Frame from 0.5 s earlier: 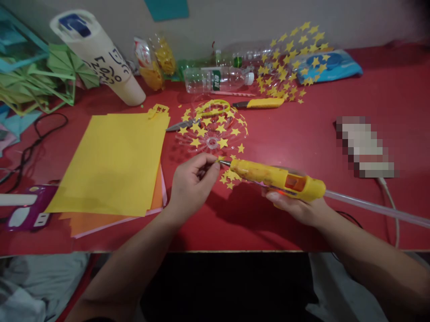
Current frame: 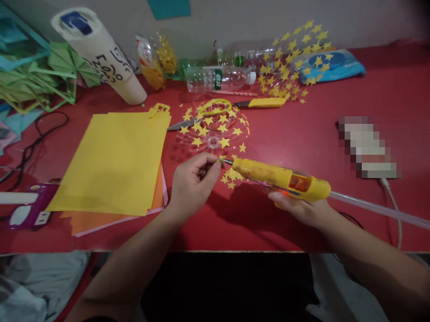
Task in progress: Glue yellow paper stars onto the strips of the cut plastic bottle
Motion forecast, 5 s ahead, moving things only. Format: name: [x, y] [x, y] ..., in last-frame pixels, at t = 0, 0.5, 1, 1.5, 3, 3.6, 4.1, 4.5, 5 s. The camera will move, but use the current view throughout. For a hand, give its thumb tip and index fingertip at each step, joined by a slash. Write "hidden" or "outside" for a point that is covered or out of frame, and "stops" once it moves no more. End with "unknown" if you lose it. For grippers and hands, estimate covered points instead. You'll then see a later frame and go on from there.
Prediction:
yellow hot glue gun: [281, 177] [280, 178] [279, 178] [296, 148] [264, 155] stops
small yellow paper star: [222, 159] [222, 159] [221, 159] [233, 168] [224, 166] [227, 159] stops
left hand: [217, 165]/[219, 172] [217, 164]/[219, 172] [216, 164]/[220, 172] [229, 173]/[229, 181] [215, 155]/[219, 152] [216, 154]/[221, 155] stops
right hand: [261, 192]/[261, 191] [260, 192]/[264, 190] [260, 194]/[265, 190] [282, 161]/[287, 160] [229, 160]/[232, 165] [231, 161]/[235, 169] [231, 156]/[234, 166] [232, 156]/[232, 162] [229, 157]/[229, 157]

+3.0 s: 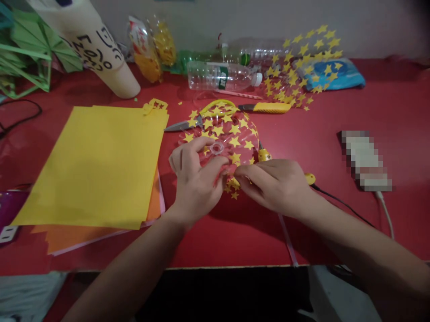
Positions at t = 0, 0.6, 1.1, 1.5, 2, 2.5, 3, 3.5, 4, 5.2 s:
small yellow paper star: [233, 179] [235, 171] [235, 169] [235, 170] [234, 168] [235, 169] [229, 164] [227, 164] [227, 160] [229, 170]
left hand: [222, 166]/[228, 163] [223, 165]/[230, 166] [223, 166]/[230, 167] [222, 167]/[230, 169] [223, 165]/[230, 167] [225, 167]/[232, 168] [221, 161]/[225, 162] [222, 163]/[225, 165] [219, 159]/[222, 160] [202, 167]/[215, 162]
right hand: [240, 174]/[241, 178] [242, 174]/[243, 182] [241, 168]/[242, 178] [242, 168]/[240, 174] [239, 169]/[237, 168] [239, 167]/[237, 173] [240, 171]/[234, 164] [238, 169]/[231, 161] [241, 170]/[233, 161] [247, 195]/[250, 202]

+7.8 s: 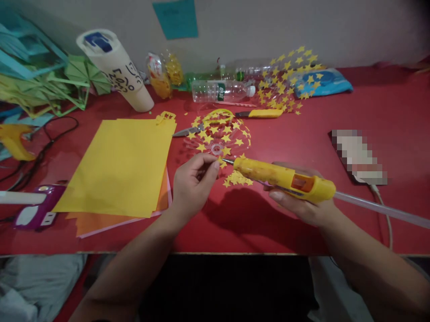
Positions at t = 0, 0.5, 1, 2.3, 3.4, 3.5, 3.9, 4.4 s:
yellow hot glue gun: hidden hidden [281, 178] [279, 179] [276, 158] [272, 161] [267, 149] [267, 149]
small yellow paper star: [222, 163] [222, 162] [222, 162] [222, 164] [238, 173] [238, 172] [241, 179] [239, 177]
left hand: [218, 163]/[219, 167] [218, 164]/[221, 168] [218, 164]/[221, 169] [218, 164]/[219, 170] [235, 177]/[237, 182] [235, 176]/[237, 181] [238, 180]/[238, 189] [231, 175]/[233, 183]

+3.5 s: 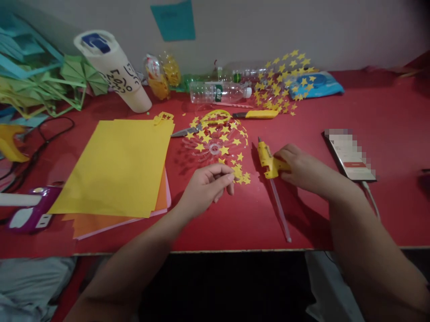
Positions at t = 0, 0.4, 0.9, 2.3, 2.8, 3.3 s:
yellow hot glue gun: [268, 161] [263, 151] stops
cut plastic bottle with star-covered strips: [214, 142] [214, 142] [214, 142] hidden [220, 134] [219, 136]
small yellow paper star: [236, 171] [238, 178] [237, 176] [235, 159] stops
right hand: [285, 170]/[274, 163] [253, 181]/[245, 181] [247, 174]/[243, 180] [239, 161]/[237, 164] [239, 157]/[236, 161] [237, 156]/[237, 162]

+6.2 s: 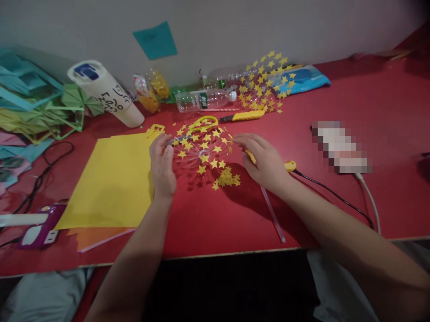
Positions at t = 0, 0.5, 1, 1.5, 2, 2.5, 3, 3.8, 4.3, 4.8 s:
right hand: [246, 155]/[231, 145] [240, 161]/[224, 149] [233, 160]/[225, 143] [229, 150]/[211, 138] [225, 151]/[218, 138] [226, 149]/[210, 134] [230, 147]/[225, 134] [224, 183]/[226, 187] [233, 182]/[229, 183] [227, 185]/[229, 187]

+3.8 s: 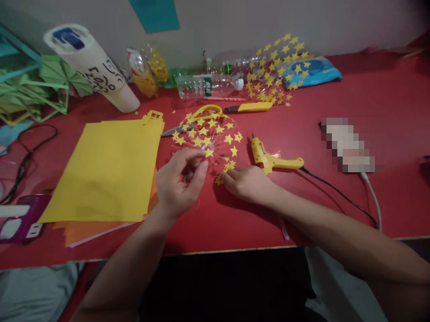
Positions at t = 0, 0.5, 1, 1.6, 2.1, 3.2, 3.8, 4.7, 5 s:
yellow hot glue gun: [263, 157] [263, 157] [263, 157] [261, 157] [279, 169] [267, 176] [268, 175] [278, 136] [262, 156]
small yellow paper star: hidden [234, 178] [233, 180] [221, 172] [209, 161] [207, 162] [207, 161] [221, 171] [235, 184]
left hand: [205, 163]/[207, 156] [231, 177]/[232, 191] [231, 180]/[234, 188] [216, 174]/[216, 186] [204, 166]/[208, 173] [203, 165]/[207, 175] [202, 165]/[207, 175] [215, 174]/[218, 185] [230, 184]/[233, 195]
right hand: [227, 178]/[228, 182] [240, 177]/[235, 178] [235, 180]/[236, 183] [277, 163]/[272, 161] [257, 187]/[253, 175] [250, 192]/[250, 189] [250, 192]/[249, 188] [278, 155]/[282, 152] [278, 162]/[269, 159]

